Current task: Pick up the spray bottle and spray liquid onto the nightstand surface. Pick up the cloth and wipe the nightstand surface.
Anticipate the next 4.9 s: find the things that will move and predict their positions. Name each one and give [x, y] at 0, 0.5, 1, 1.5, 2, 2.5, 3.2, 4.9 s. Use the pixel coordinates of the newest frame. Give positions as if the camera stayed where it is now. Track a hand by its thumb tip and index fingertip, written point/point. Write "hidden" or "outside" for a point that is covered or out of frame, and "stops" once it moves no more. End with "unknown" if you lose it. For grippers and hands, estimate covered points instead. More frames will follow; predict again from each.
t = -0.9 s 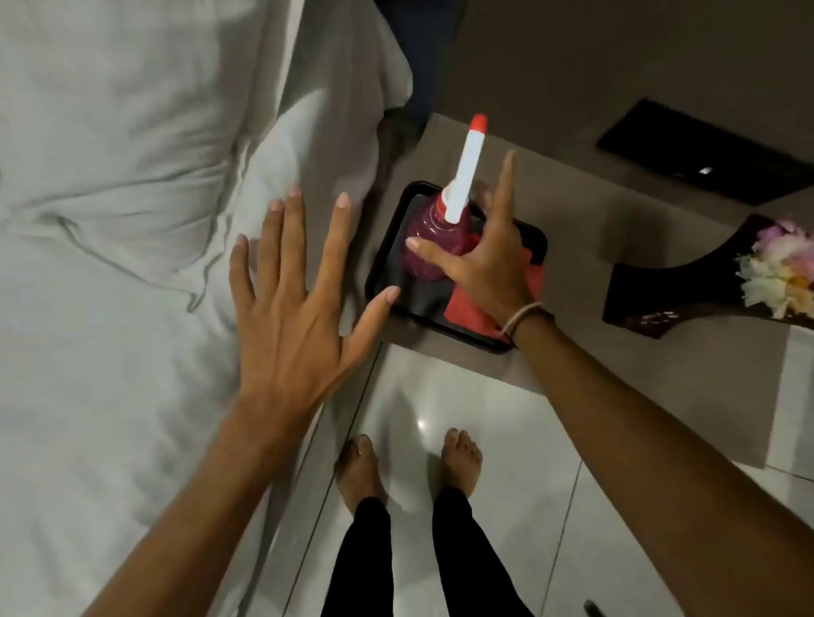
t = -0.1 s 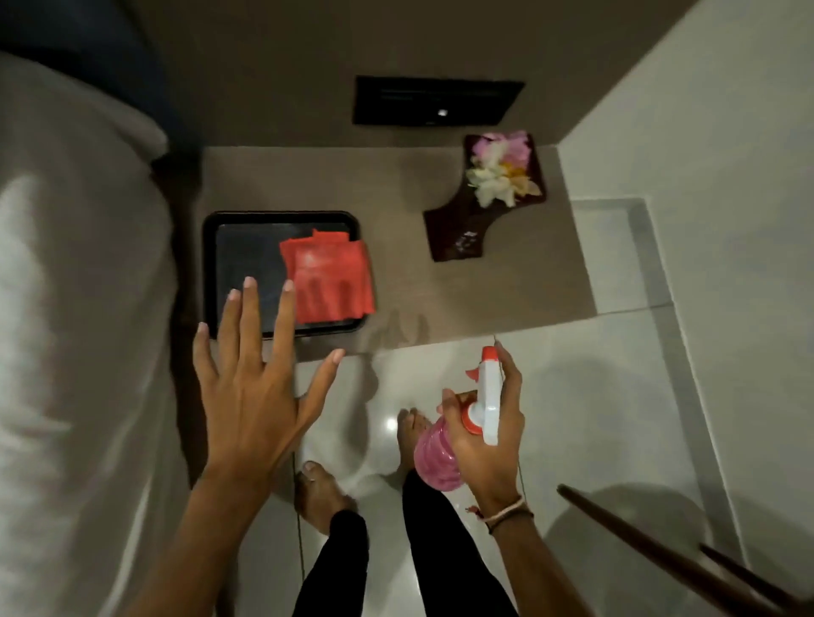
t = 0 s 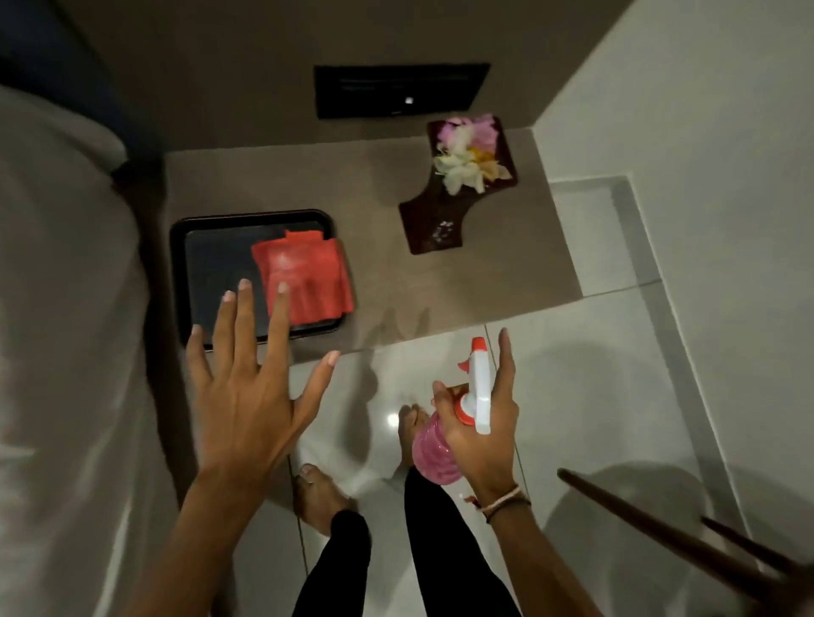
pink spray bottle: [453, 426] [442, 414] [433, 411] [309, 312] [209, 268] [214, 277] stops
red cloth: [304, 277] [304, 277] [304, 277] [304, 277] [304, 277] [304, 277] [349, 268] [486, 183]
left hand: [325, 351]/[271, 288] [337, 342]/[286, 282] [317, 342]/[260, 280] [196, 358]/[110, 307] [176, 348]/[100, 307] [292, 332]/[272, 301] [343, 272]/[324, 256] [512, 122]/[503, 83]
right hand: [436, 385]/[490, 333] [427, 371]/[443, 362] [413, 366]/[453, 330] [252, 275]/[319, 246] [134, 251]/[175, 191] [341, 292]/[354, 273] [383, 273]/[375, 282] [444, 172]/[485, 188]

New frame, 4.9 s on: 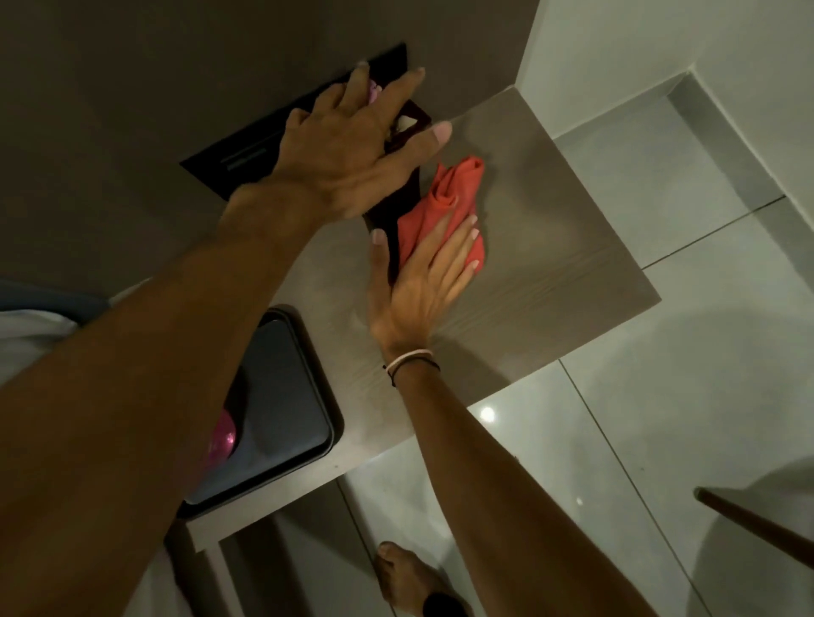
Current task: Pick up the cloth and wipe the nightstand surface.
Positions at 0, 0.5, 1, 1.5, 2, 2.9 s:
red cloth: [445, 216] [430, 238] [385, 367] [452, 231] [416, 283] [523, 360]
left hand: [439, 130]/[415, 69] [437, 125]/[413, 65] [442, 134]/[418, 71] [444, 139]/[417, 76] [445, 137]/[419, 78] [488, 232]/[457, 143]
right hand: [374, 232]/[454, 215] [393, 281]/[433, 237] [402, 355]/[378, 359] [407, 274]/[444, 231] [392, 325]/[400, 281] [578, 341]/[537, 323]

